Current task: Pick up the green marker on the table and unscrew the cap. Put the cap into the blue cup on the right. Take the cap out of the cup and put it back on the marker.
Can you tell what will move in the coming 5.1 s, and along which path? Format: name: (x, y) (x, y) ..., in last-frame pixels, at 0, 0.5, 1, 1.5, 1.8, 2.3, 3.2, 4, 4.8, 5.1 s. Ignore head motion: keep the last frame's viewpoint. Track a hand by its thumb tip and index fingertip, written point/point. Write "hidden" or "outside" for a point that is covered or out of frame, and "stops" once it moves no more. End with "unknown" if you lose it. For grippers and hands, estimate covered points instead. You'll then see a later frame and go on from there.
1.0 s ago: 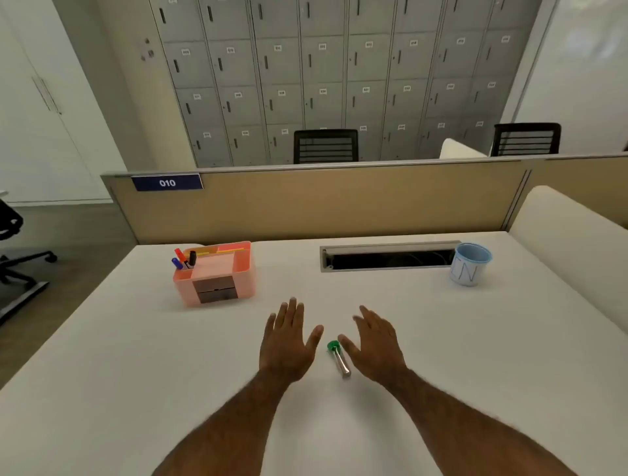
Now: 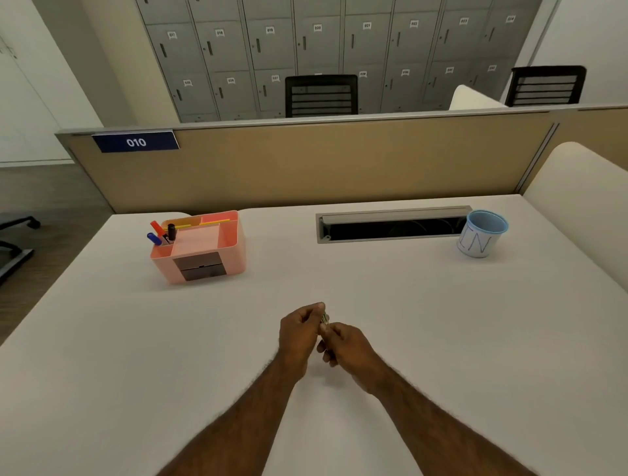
green cap: hidden hidden hidden (318, 295) (308, 302) (312, 300) (314, 296) (314, 301) (334, 289) (337, 293)
clear tube (marker body): (325, 323) (327, 319) (327, 315) (329, 311) (363, 294) (492, 221) (495, 220) (499, 201) (351, 309) (351, 310)
left hand: (321, 309)/(325, 309) (320, 301)/(323, 302) (320, 294)/(321, 293) (311, 285)/(317, 291) (303, 291)/(307, 297) (306, 292)/(313, 297) (308, 287)/(316, 292) (309, 293)/(315, 297) (328, 283)/(335, 286) (332, 289)/(339, 292)
right hand: (322, 323)/(315, 339) (324, 319)/(315, 332) (324, 314)/(315, 326) (327, 318)/(323, 308) (361, 298)/(369, 281) (490, 227)/(512, 210) (496, 219)/(506, 210) (496, 201)/(500, 208) (350, 313)/(347, 303) (346, 312)/(346, 297)

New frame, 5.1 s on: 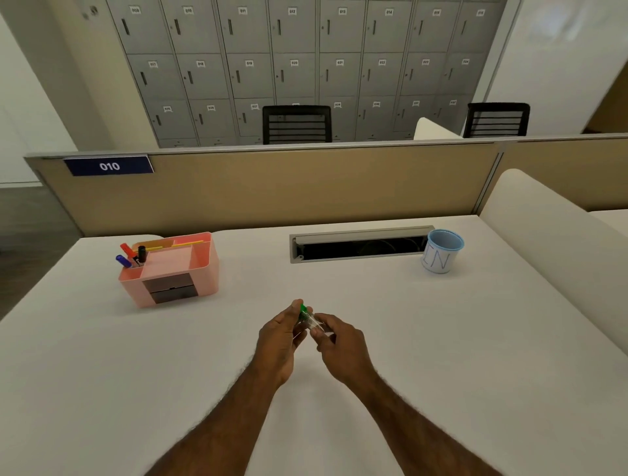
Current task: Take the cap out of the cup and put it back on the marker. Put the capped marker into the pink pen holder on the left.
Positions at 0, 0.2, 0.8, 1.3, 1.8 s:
green cap: (304, 309) (303, 309) (294, 310) (266, 292) (199, 245)
clear tube (marker body): (317, 325) (316, 325) (301, 323) (261, 309) (181, 248)
left hand: (300, 306)/(307, 308) (297, 307)/(307, 307) (292, 306)/(300, 305) (229, 304)/(217, 294) (167, 284)/(146, 266)
right hand: (313, 327)/(314, 313) (310, 327)/(312, 310) (293, 326)/(294, 324) (260, 309)/(265, 297) (197, 254)/(194, 246)

